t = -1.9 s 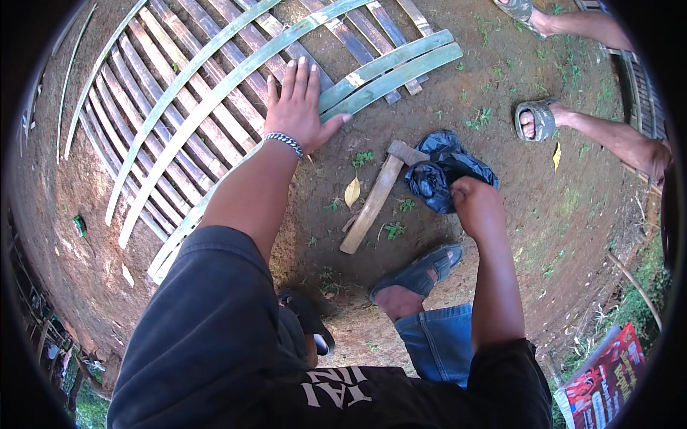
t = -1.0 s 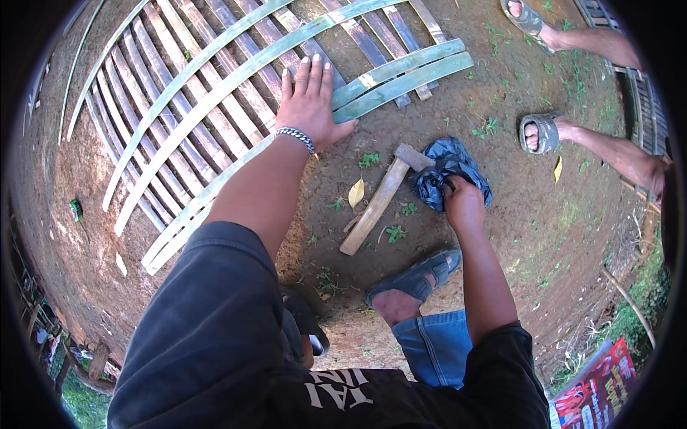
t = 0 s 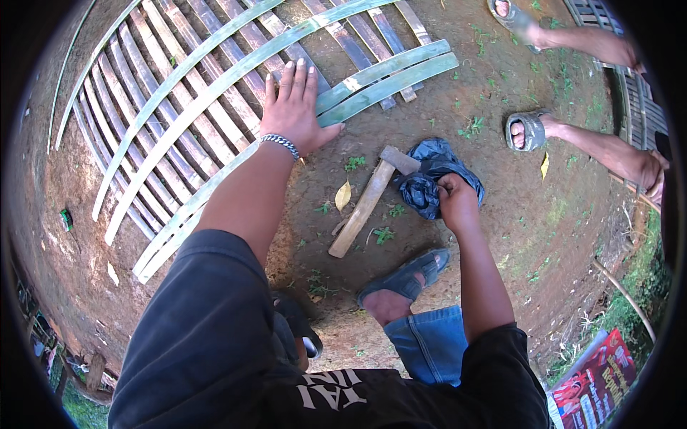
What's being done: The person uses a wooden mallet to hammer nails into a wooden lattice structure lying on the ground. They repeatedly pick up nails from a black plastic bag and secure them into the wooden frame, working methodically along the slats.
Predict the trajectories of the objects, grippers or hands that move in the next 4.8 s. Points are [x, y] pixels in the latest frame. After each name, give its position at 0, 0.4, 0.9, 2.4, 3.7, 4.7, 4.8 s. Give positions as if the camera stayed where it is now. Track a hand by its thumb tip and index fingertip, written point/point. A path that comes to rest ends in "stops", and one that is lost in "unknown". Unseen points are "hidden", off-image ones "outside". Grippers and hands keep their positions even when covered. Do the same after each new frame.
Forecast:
wooden-handled hatchet: [368, 196] [368, 196] [368, 196] [368, 196] [378, 167] [375, 155] [367, 155]
small metal nail: hidden hidden [397, 148] [344, 113] stops
right hand: [438, 189]/[440, 184] [446, 195]/[447, 188] [397, 148]/[397, 147] [348, 114]/[349, 111] [371, 218]/[384, 196] [375, 203]/[386, 174] [373, 202]/[384, 173]

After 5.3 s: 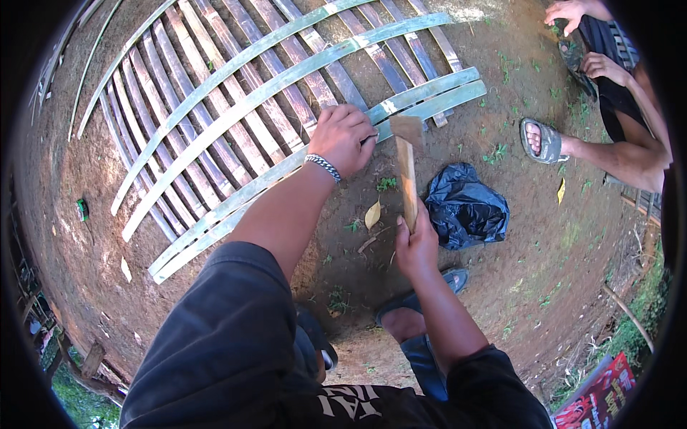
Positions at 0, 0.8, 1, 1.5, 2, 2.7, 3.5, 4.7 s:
wooden-handled hatchet: [408, 175] [403, 179] [397, 177] [416, 170] [412, 173] [406, 177] [408, 177] [388, 229]
left hand: [369, 140]/[371, 131] [369, 142]/[355, 94] stops

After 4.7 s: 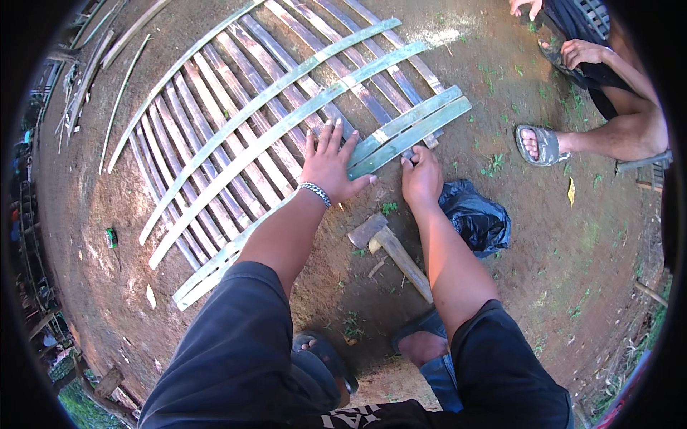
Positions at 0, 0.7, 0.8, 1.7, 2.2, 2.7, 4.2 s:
dark bamboo slat: [355, 89] [332, 67] [332, 67] [333, 76] [329, 78] [326, 80] [339, 96]
left hand: [371, 176]/[355, 129] [358, 124]/[374, 117] [358, 123]/[372, 117] [346, 110]/[360, 106] [341, 111]/[357, 104] [344, 114]/[356, 103] [376, 153]/[367, 121]
right hand: [404, 162]/[414, 150] [395, 167]/[404, 157] [395, 166]/[405, 156] [386, 166]/[396, 155] [385, 164]/[395, 155] [384, 164]/[395, 156] [387, 167]/[396, 161]

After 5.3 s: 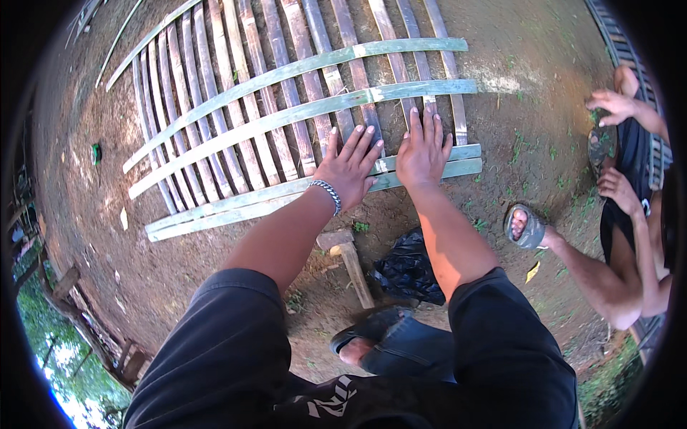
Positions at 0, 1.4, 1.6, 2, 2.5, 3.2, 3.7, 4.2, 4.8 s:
black plastic bag: [409, 268] [409, 268] [409, 268] [417, 254] [425, 251] [419, 260] [413, 264] [414, 271] [414, 271]
small metal nail: hidden hidden hidden hidden hidden hidden [425, 266] [395, 252] [355, 212]
left hand: [377, 177]/[378, 139] [371, 145]/[357, 121] [366, 145]/[354, 121] [368, 144]/[358, 121] [367, 141]/[358, 118] [410, 289]/[412, 276] [416, 279]/[415, 265] [381, 249]/[382, 245] [354, 215]/[348, 207]
right hand: [410, 134]/[415, 108] [405, 162]/[419, 136] [405, 254]/[406, 246] [409, 261]/[410, 251] [418, 257]/[419, 249] [424, 270]/[431, 268] [425, 266]/[428, 270] [399, 251]/[391, 252] [359, 287]/[360, 266]

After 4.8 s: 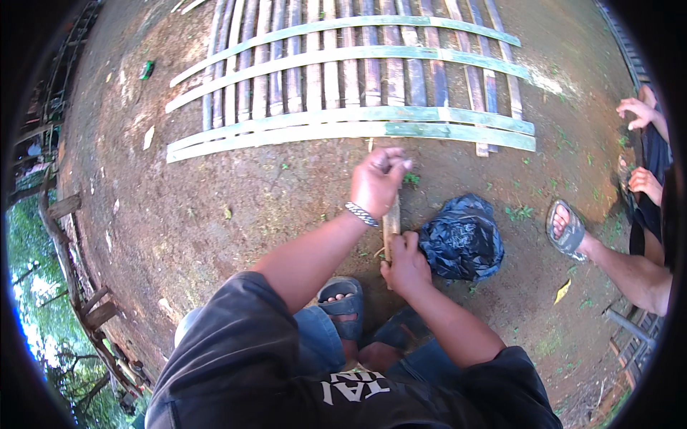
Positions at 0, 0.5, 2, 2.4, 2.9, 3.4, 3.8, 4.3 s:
wooden-handled hatchet: [392, 222] [412, 232] [515, 93] [514, 93] [514, 93] [513, 96] [470, 165] [470, 166]
small metal nail: [408, 161] hidden [444, 133] stops
left hand: [407, 163]/[401, 155] [388, 129]/[387, 129] [441, 135]/[439, 133] stops
right hand: [385, 266]/[392, 240] [409, 271]/[421, 232] [493, 101]/[504, 96] [491, 99]/[502, 95] [492, 100]/[504, 94] [494, 125]/[504, 108] [474, 212]/[482, 180] [474, 210]/[483, 181]

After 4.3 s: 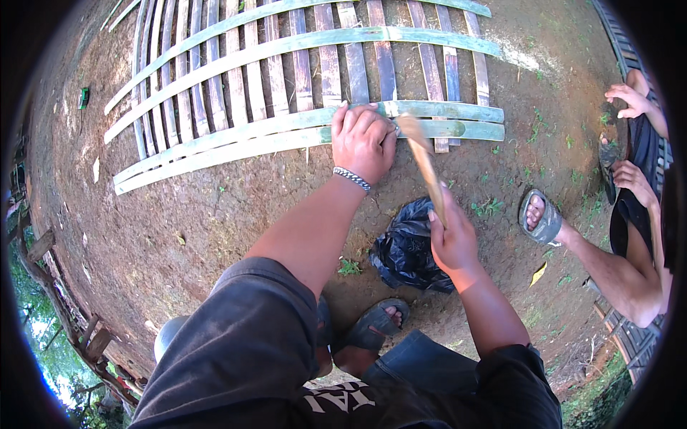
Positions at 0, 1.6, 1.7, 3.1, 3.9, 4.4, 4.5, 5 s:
wooden-handled hatchet: [427, 169] [454, 83] [451, 91] [432, 168] [421, 171] [487, 229] [480, 227] [481, 236]
left hand: [393, 133]/[387, 133] [373, 92]/[377, 64] [372, 92]/[376, 64] [372, 92]/[377, 68] [374, 92]/[377, 68] [374, 88]/[377, 64] [375, 87]/[376, 63] [401, 132]/[406, 78]
right hand: [434, 214]/[443, 182] [437, 122]/[449, 99] [438, 140]/[450, 113] [431, 217]/[441, 191] [425, 212]/[434, 199] [482, 259]/[497, 243] [477, 256]/[494, 237] [426, 152]/[442, 144]

